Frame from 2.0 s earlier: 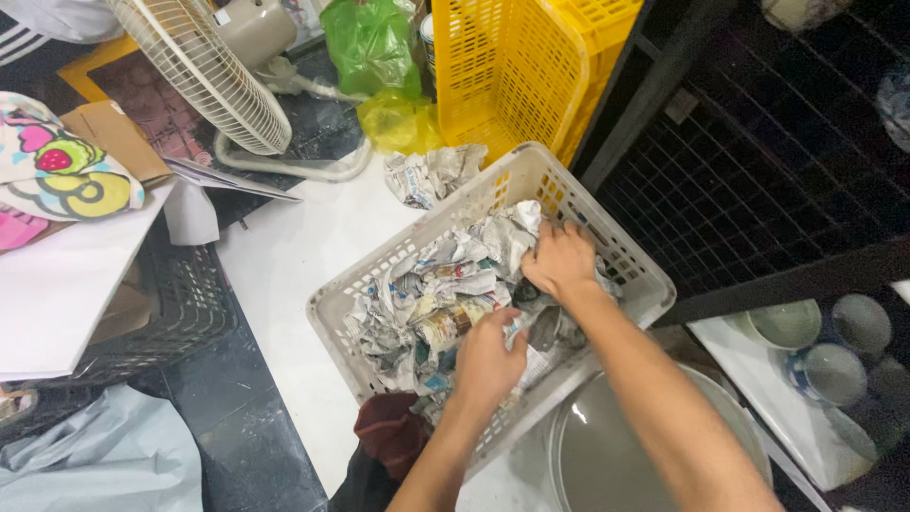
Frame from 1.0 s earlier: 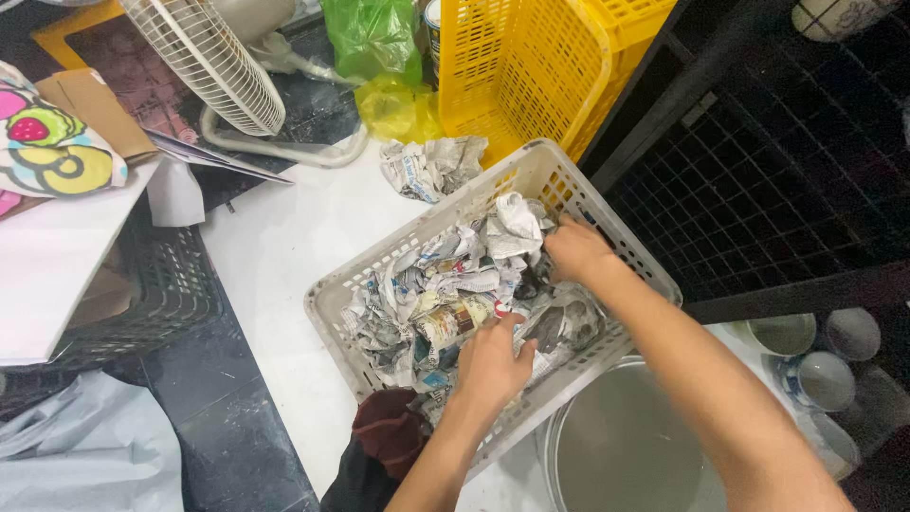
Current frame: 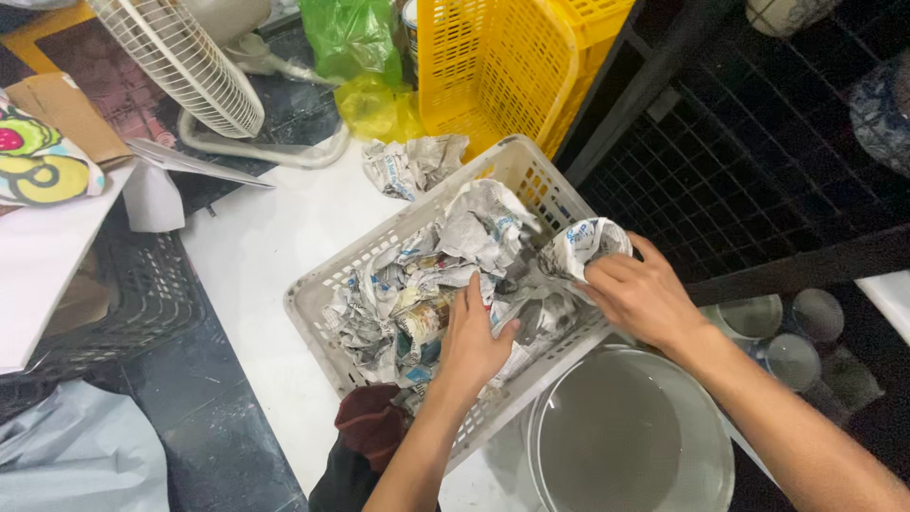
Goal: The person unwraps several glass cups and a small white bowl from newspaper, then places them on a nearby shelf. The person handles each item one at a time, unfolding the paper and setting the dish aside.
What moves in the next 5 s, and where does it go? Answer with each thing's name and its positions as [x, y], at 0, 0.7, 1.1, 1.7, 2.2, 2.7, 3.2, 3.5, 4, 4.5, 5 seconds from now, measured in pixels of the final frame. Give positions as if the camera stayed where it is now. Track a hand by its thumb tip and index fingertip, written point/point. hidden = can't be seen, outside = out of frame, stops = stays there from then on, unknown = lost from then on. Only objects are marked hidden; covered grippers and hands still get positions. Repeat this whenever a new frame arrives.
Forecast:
newspaper sheet with black-and-white photo: [586, 252] [587, 317] [616, 380] [623, 366] [637, 387] [651, 428] [631, 437] [652, 426] [651, 412] [664, 444] [662, 421]
left hand: [514, 325]/[471, 272] [594, 368]/[576, 311] [615, 430]/[616, 363] [594, 370]/[586, 336] [616, 405]/[599, 346] [637, 446]/[635, 377] [626, 449]/[624, 397] [629, 445]/[622, 369] [635, 438]/[620, 360] [647, 471]/[634, 391] [635, 440]/[611, 361]
right hand: [580, 287]/[596, 286] [583, 343]/[610, 296] [639, 385]/[617, 355] [715, 394]/[674, 343] [739, 473]/[664, 421] [698, 391]/[678, 361] [662, 400]/[651, 396] [719, 331]/[704, 321] [723, 333]/[713, 321] [672, 397]/[667, 394] [669, 377]/[648, 404]

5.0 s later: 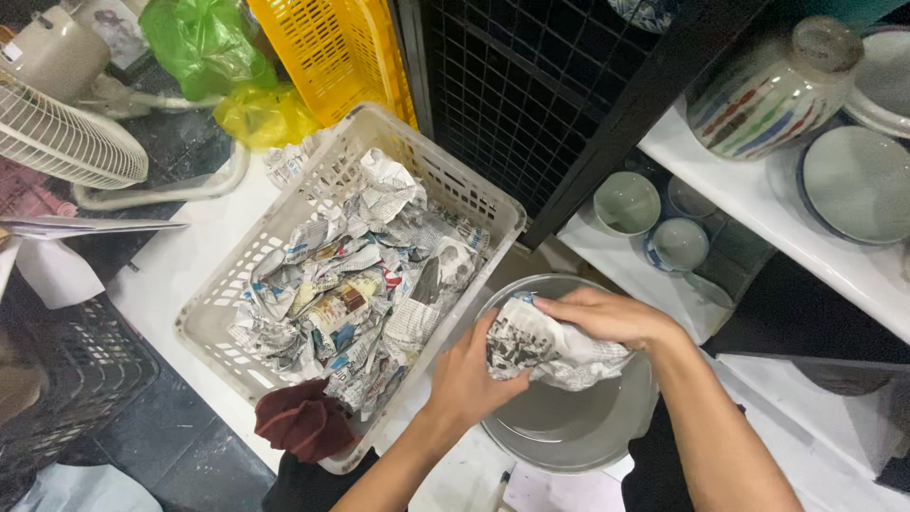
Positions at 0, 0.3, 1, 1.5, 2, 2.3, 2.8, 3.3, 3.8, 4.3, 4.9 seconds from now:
clear ribbed drinking glass: hidden hidden hidden hidden hidden [476, 294] [486, 293] [515, 281] [525, 315] [534, 346] [566, 284]
newspaper sheet with black-and-white photo: [547, 348] [551, 327] [571, 350] [527, 317] [462, 274] [458, 281] [466, 286] [455, 262] [478, 262] [459, 270] [431, 265]
left hand: [527, 373]/[493, 306] [526, 371]/[491, 306] [514, 404]/[517, 335] [488, 372]/[492, 316] [446, 300]/[464, 287] [435, 298]/[465, 290] [454, 309]/[472, 305] [375, 298]/[428, 273] [446, 304]/[446, 279] [424, 314]/[420, 278] [407, 314]/[402, 275]
right hand: [543, 305]/[535, 336] [564, 279]/[571, 284] [557, 325]/[542, 312] [560, 273]/[553, 262] [493, 366]/[513, 262] [474, 373]/[497, 274] [480, 343]/[491, 288] [487, 312]/[521, 268] [514, 323]/[508, 297] [552, 305]/[510, 292] [573, 317]/[538, 244]

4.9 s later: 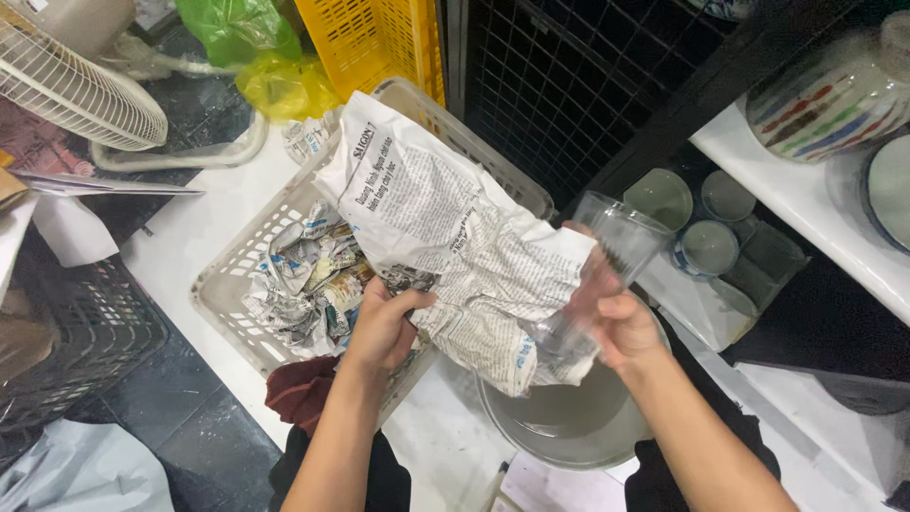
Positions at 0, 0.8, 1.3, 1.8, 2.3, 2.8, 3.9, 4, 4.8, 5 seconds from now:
clear ribbed drinking glass: [597, 277] [588, 366] [555, 310] [579, 286] [578, 303] [609, 289] [501, 338] [498, 327] [284, 283] [284, 285]
newspaper sheet with black-and-white photo: [455, 249] [440, 222] [508, 261] [489, 271] [491, 301] [490, 302] [460, 282] [451, 268] [233, 287] [250, 297]
left hand: [428, 298]/[425, 258] [437, 286]/[445, 259] [482, 348]/[507, 301] [477, 300]/[482, 281] [464, 314]/[480, 295] [442, 319]/[448, 252] [471, 289]/[484, 289] [463, 288]/[474, 284] [269, 311]/[263, 298] [284, 316]/[280, 313]
right hand: [604, 311]/[568, 235] [629, 422]/[534, 350] [578, 324]/[511, 266] [579, 288]/[549, 245] [601, 319]/[542, 282] [640, 310]/[560, 258] [516, 375]/[479, 321] [500, 351]/[472, 298] [279, 274]/[266, 274] [279, 277]/[263, 276]

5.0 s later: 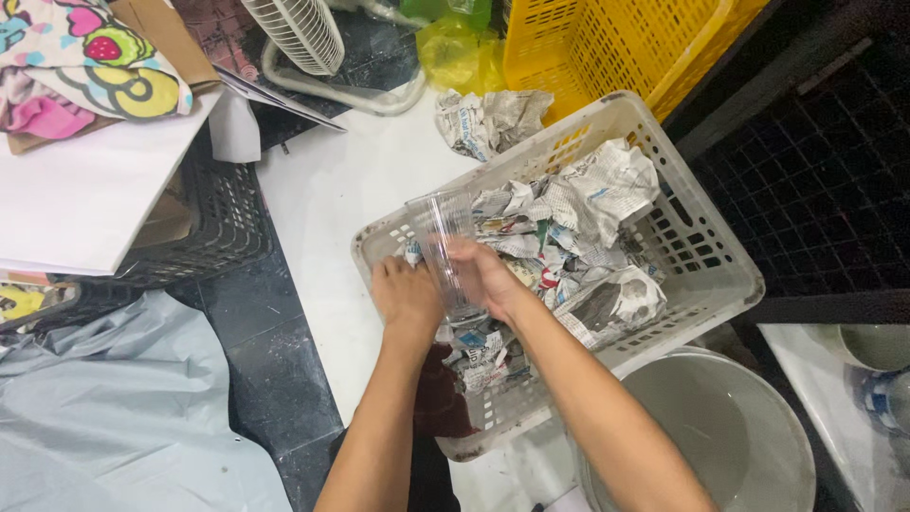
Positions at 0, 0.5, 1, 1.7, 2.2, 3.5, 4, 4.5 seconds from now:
clear ribbed drinking glass: [449, 256] [522, 267] outside hidden outside outside hidden hidden
newspaper sheet with black-and-white photo: [412, 256] [405, 262] [458, 292] stops
left hand: [427, 282]/[419, 275] [423, 293]/[409, 285] [572, 309]/[561, 274] outside outside outside outside [656, 387]/[654, 370]
right hand: [453, 248]/[427, 238] [492, 283]/[481, 244] [738, 432]/[799, 361] outside outside outside outside [811, 487]/[821, 452]

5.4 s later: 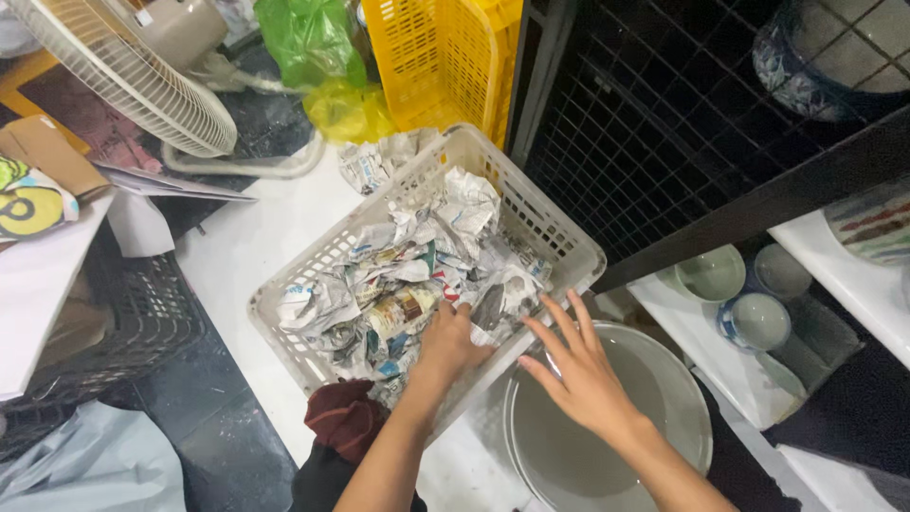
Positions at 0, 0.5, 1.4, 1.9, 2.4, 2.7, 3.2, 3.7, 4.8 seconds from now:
newspaper-wrapped cup with blue print: [493, 302] [492, 306] [490, 298] [475, 294] [500, 293] [506, 308] [518, 311] [517, 316] [551, 363]
left hand: [491, 351]/[465, 308] [484, 357]/[459, 311] [481, 348]/[455, 309] [469, 307]/[462, 295] [506, 325]/[508, 292] [507, 342]/[511, 300] [505, 350]/[505, 300] [502, 356]/[516, 310] [532, 422]/[542, 347]
right hand: [524, 366]/[525, 322] [523, 363]/[526, 320] [514, 367]/[522, 318] [510, 369]/[523, 313] [525, 365]/[542, 308] [558, 338]/[554, 298] [585, 312]/[568, 300] [573, 315]/[558, 304] [626, 327]/[607, 307]

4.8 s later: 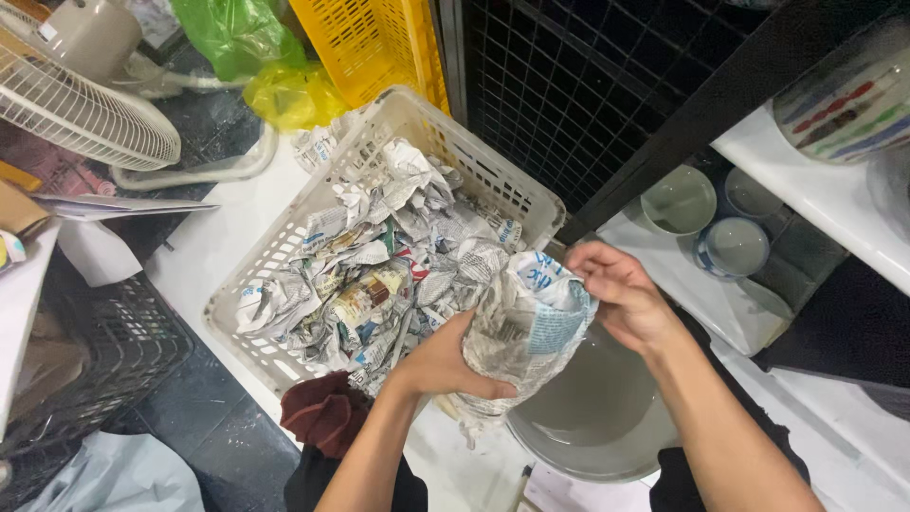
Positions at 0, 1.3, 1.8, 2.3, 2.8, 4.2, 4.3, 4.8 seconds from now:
newspaper-wrapped cup with blue print: [522, 330] [536, 324] [535, 358] [545, 339] [534, 344] [557, 370] [544, 360] [540, 404]
left hand: [506, 394]/[513, 314] [510, 381]/[498, 301] [493, 367]/[504, 310] [493, 359]/[487, 300] [493, 357]/[481, 294] [498, 383]/[498, 318] [496, 389]/[493, 317] [488, 447]/[510, 360]
right hand: [592, 282]/[574, 264] [613, 255]/[593, 232] [590, 401]/[564, 360] [613, 387]/[625, 375] [607, 407]/[604, 403] [609, 319]/[612, 307] [610, 359]/[610, 356] [599, 438]/[590, 434]

